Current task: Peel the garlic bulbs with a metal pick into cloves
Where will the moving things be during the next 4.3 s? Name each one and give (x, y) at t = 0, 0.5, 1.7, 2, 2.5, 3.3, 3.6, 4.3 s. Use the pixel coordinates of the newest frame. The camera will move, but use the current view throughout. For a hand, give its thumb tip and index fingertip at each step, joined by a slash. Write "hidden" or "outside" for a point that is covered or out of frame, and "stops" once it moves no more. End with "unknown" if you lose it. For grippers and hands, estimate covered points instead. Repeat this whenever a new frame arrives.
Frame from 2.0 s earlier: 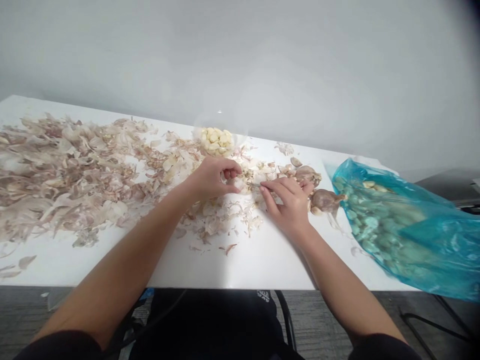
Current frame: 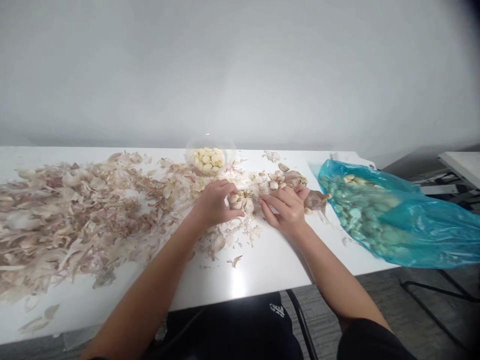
thin metal pick: (257, 197) (287, 169) hidden hidden hidden (277, 165) (244, 192) (326, 149)
pale garlic bulb with exposed cloves: (240, 201) (240, 199) (240, 199) (240, 199) (240, 199) (240, 200) (241, 201) (318, 163)
left hand: (241, 214)/(235, 198) (230, 183)/(235, 186) (232, 190)/(232, 186) (230, 190)/(231, 189) (227, 193)/(233, 188) (227, 203)/(231, 191) (228, 192)/(224, 195) (228, 189)/(225, 191)
right hand: (262, 200)/(261, 199) (294, 177)/(288, 174) (448, 193)/outside unknown

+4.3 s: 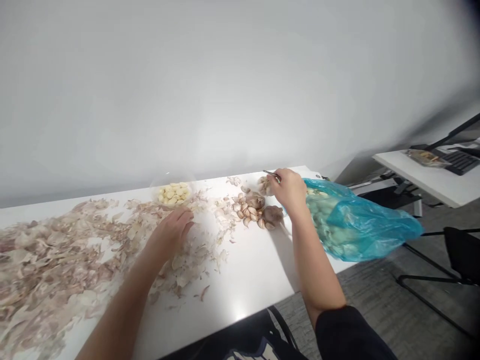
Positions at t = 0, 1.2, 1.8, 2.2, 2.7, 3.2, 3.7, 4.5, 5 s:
thin metal pick: (270, 173) (261, 194) (257, 192) (255, 193) (256, 191) (259, 189) (226, 220) (218, 232) (215, 230)
brown papery garlic bulb: (255, 200) (255, 200) (253, 200) (251, 199) (251, 197) (251, 195) (217, 221) (206, 228) (202, 229)
left hand: (192, 221)/(192, 223) (190, 224)/(195, 221) (192, 224)/(195, 223) (191, 225)/(195, 223) (191, 225)/(195, 225) (193, 226)/(195, 224) (204, 228)/(205, 215) (207, 228)/(211, 224) (200, 223)/(203, 221)
right hand: (271, 176)/(272, 181) (261, 200)/(265, 202) (261, 197)/(264, 199) (259, 198)/(262, 201) (259, 196)/(262, 198) (261, 192)/(261, 192) (225, 216)/(224, 217) (220, 231)/(223, 229) (209, 238)/(216, 235)

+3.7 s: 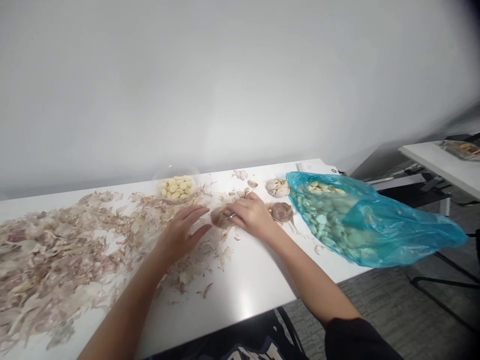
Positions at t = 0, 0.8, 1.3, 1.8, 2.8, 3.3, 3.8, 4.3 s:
thin metal pick: (230, 216) (222, 228) (219, 226) (215, 224) (211, 228) (211, 225) (211, 227) (209, 235)
brown papery garlic bulb: (221, 217) (209, 225) (205, 225) (202, 224) (200, 227) stops
left hand: (207, 224)/(208, 211) (210, 225)/(215, 220) (203, 219)/(207, 216) (197, 213)/(201, 212) (202, 217)/(198, 219) (202, 217)/(198, 219) (203, 217)/(198, 218) (199, 214)/(197, 214)
right hand: (230, 212)/(229, 213) (224, 227)/(228, 225) (213, 234)/(220, 231) (217, 222)/(227, 224) (211, 229)/(214, 227) (213, 226)/(214, 225) (215, 226)/(215, 227) (211, 234)/(215, 235)

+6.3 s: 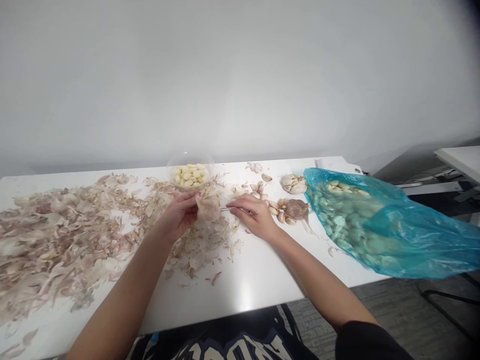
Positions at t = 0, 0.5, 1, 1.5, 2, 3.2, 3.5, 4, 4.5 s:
left hand: (205, 198)/(202, 197) (204, 199)/(207, 202) (206, 200)/(210, 203) (202, 194)/(199, 197) (196, 190)/(188, 188) (214, 212)/(216, 208) stops
right hand: (231, 209)/(226, 208) (230, 215)/(223, 212) (228, 218)/(225, 217) (226, 224)/(224, 225) (231, 214)/(235, 215) (230, 212)/(233, 213) (231, 213)/(234, 214) (233, 211)/(236, 215) (234, 203)/(238, 208)

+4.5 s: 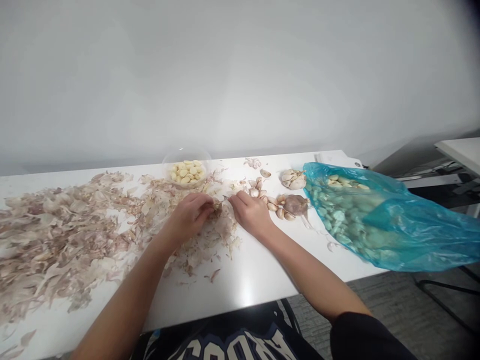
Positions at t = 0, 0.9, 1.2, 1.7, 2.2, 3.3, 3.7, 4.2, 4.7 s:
thin metal pick: (226, 198) (224, 205) (222, 204) (233, 204) (226, 207) (222, 207) (222, 209) (226, 204) (222, 207)
left hand: (211, 207)/(212, 205) (212, 216)/(210, 198) (206, 218)/(208, 197) (208, 219)/(207, 194) (209, 213)/(206, 194) (205, 215)/(206, 195) (205, 212)/(206, 195) stops
right hand: (231, 200)/(235, 204) (228, 206)/(233, 206) (226, 203)/(229, 208) (235, 203)/(241, 206) (231, 208)/(235, 209) (226, 212)/(224, 209) (225, 214)/(229, 218) (230, 207)/(229, 204) (227, 211)/(226, 209)

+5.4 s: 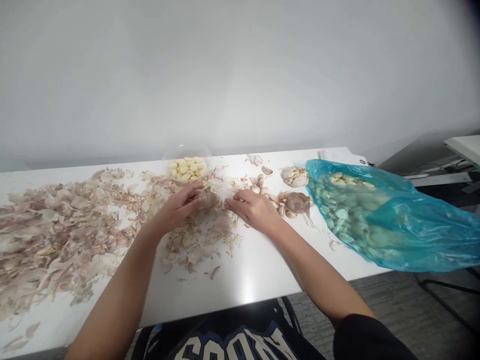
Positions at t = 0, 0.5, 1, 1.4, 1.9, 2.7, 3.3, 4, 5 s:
thin metal pick: (223, 202) (224, 202) (222, 202) (220, 200) (214, 211) (226, 193) (234, 190) (229, 191) (229, 194)
brown papery garlic bulb: (209, 200) (208, 200) (209, 199) (208, 195) (199, 192) (207, 191) stops
left hand: (205, 198)/(204, 188) (205, 199)/(205, 188) (205, 196)/(206, 189) (210, 202)/(204, 200) (201, 189)/(198, 196) (210, 197)/(206, 187) (214, 200)/(209, 189) (214, 201)/(210, 189) (212, 201)/(209, 184)
right hand: (229, 206)/(228, 203) (230, 206)/(227, 202) (227, 206)/(227, 203) (224, 201)/(231, 207) (221, 210)/(230, 216) (233, 197)/(234, 190) (238, 193)/(239, 193) (236, 193)/(238, 194) (233, 196)/(237, 195)

